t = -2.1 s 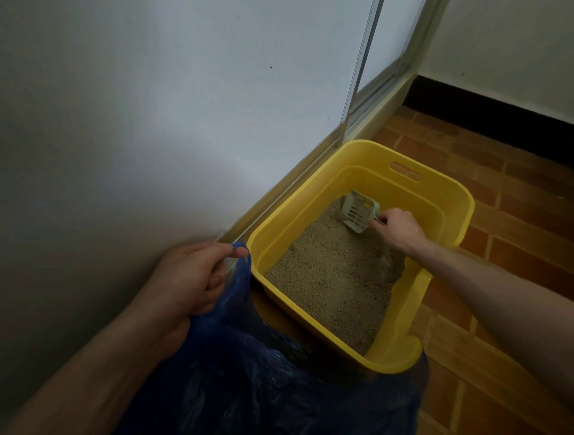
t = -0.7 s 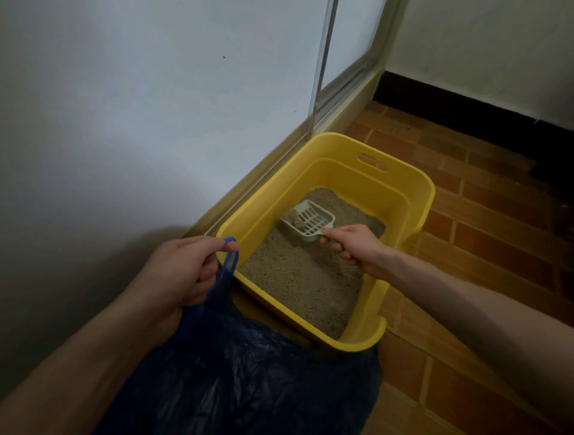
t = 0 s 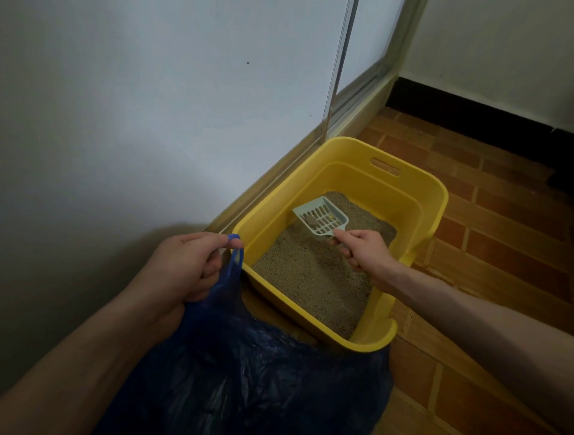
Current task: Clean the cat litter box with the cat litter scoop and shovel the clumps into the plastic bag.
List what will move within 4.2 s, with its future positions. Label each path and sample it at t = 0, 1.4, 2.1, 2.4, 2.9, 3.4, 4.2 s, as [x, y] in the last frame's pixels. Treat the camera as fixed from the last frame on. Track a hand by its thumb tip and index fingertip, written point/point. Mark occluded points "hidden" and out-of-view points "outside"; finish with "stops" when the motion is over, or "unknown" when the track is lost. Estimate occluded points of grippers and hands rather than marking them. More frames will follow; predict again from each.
pale green slotted litter scoop: [323, 218] [259, 295] [242, 353] [231, 376] [241, 357] [262, 310] [348, 263]
blue plastic bag: [242, 372] [234, 392] [217, 413] [201, 413] [213, 406] [234, 396] [239, 382]
left hand: [224, 240]/[241, 247] [205, 238]/[223, 246] [204, 239]/[223, 243] [206, 239]/[225, 244] [209, 237]/[228, 244] [212, 240]/[229, 246] [219, 243]/[235, 249]
right hand: [336, 229]/[331, 246] [293, 294]/[309, 315] [264, 362]/[281, 367] [251, 389]/[262, 379] [256, 369]/[270, 362] [292, 306]/[303, 322] [366, 277]/[377, 286]

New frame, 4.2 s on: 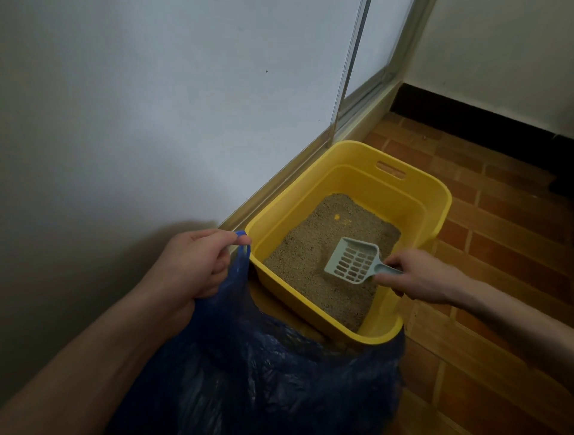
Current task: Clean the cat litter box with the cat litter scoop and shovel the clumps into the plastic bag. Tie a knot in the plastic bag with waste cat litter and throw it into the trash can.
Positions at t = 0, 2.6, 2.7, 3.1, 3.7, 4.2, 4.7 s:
pale green slotted litter scoop: [356, 261] [361, 290] stops
blue plastic bag: [256, 368] [252, 434] outside [281, 374] [285, 346] [290, 346] [277, 349]
left hand: [236, 238]/[251, 244] [179, 234]/[163, 243] [174, 225]/[171, 238] [282, 215]/[300, 201] [282, 208]/[279, 266] [302, 256]/[329, 223] [303, 196]/[316, 251]

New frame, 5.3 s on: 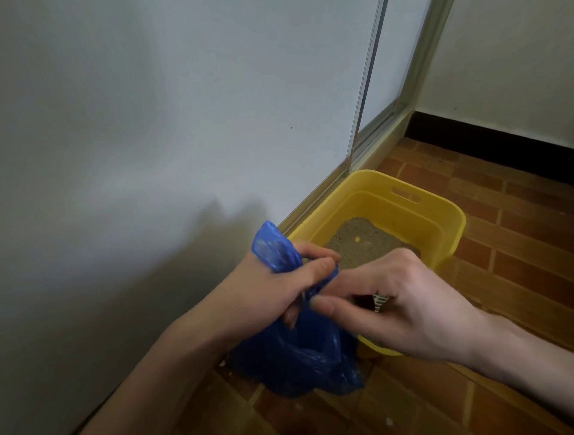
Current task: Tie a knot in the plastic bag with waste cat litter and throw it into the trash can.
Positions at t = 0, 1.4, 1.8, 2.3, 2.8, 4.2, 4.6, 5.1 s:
blue plastic bag: [300, 345] [315, 322] [319, 323] [318, 292] [313, 287] [324, 312] [324, 314] [329, 318]
left hand: [330, 253]/[341, 267] [303, 250]/[291, 259] [311, 252]/[307, 251] [270, 208]/[267, 231] [222, 189]/[239, 224] [233, 254]/[235, 265] [241, 228]/[259, 242] [302, 230]/[304, 221]
right hand: [319, 288]/[319, 304] [323, 247]/[315, 235] [334, 217]/[326, 219] [372, 182]/[361, 177] [380, 184]/[380, 173] [418, 254]/[415, 240] [427, 231]/[419, 224] [386, 225]/[365, 207]

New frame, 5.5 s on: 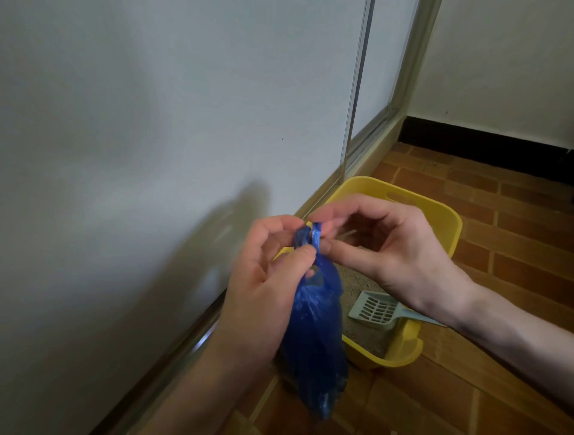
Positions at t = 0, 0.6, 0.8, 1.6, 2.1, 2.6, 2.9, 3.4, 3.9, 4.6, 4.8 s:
blue plastic bag: [316, 327] [255, 337] [241, 342] [392, 204] hidden hidden hidden hidden hidden hidden hidden
left hand: [316, 250]/[313, 230] [272, 248]/[278, 210] [270, 246]/[275, 196] [333, 64]/[336, 82] unknown
right hand: [324, 250]/[317, 223] [277, 257]/[268, 230] [275, 251]/[272, 246] [453, 41]/[421, 73] unknown

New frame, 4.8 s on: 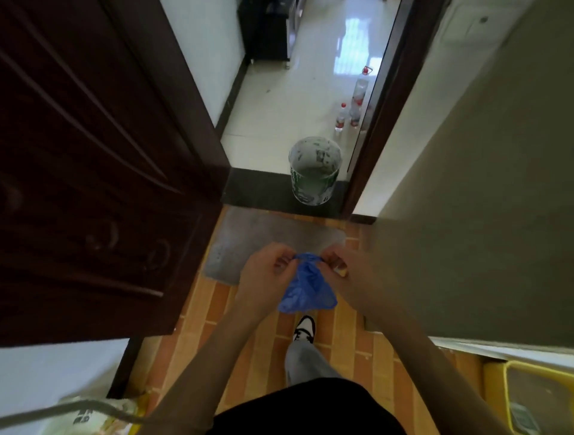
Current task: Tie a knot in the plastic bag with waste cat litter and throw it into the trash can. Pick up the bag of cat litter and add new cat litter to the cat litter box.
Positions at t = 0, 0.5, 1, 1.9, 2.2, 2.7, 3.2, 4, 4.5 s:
blue plastic bag: [307, 286] [290, 185] [266, 125] [293, 97] [302, 107] [308, 138] [311, 142] [319, 113] [319, 113]
left hand: [295, 261]/[295, 260] [282, 174]/[283, 173] [269, 116]/[268, 115] [293, 94]/[294, 93] [302, 105]/[303, 104] [307, 138]/[307, 137] [308, 143]/[311, 140] [301, 62]/[309, 58] [314, 56]/[328, 49]
right hand: [319, 262]/[322, 261] [301, 175]/[304, 175] [281, 117]/[284, 117] [303, 99]/[304, 99] [308, 109]/[309, 109] [314, 141]/[315, 142] [315, 146]/[318, 145] [311, 71]/[328, 68] [317, 66]/[344, 66]

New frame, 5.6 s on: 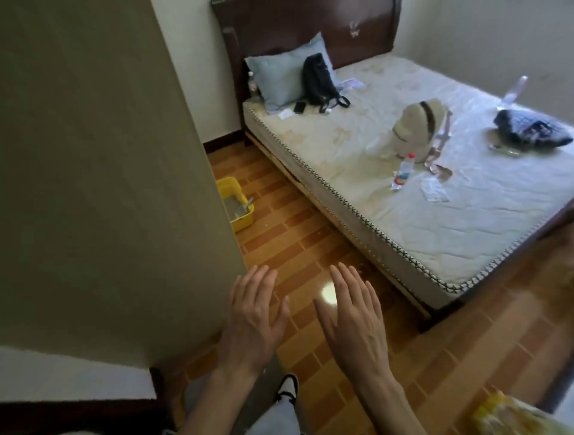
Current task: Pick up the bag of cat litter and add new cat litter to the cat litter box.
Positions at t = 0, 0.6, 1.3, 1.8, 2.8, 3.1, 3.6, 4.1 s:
pale green and yellow cat litter bag: [516, 418] [516, 418] [516, 418] [516, 418] [516, 418] [516, 418] [522, 433] [540, 421]
left hand: [285, 295]/[273, 271] [403, 252]/[402, 230] outside outside outside outside [567, 419]/outside [568, 392]/outside
right hand: [317, 299]/[334, 269] [441, 262]/[474, 255] outside outside outside outside outside outside

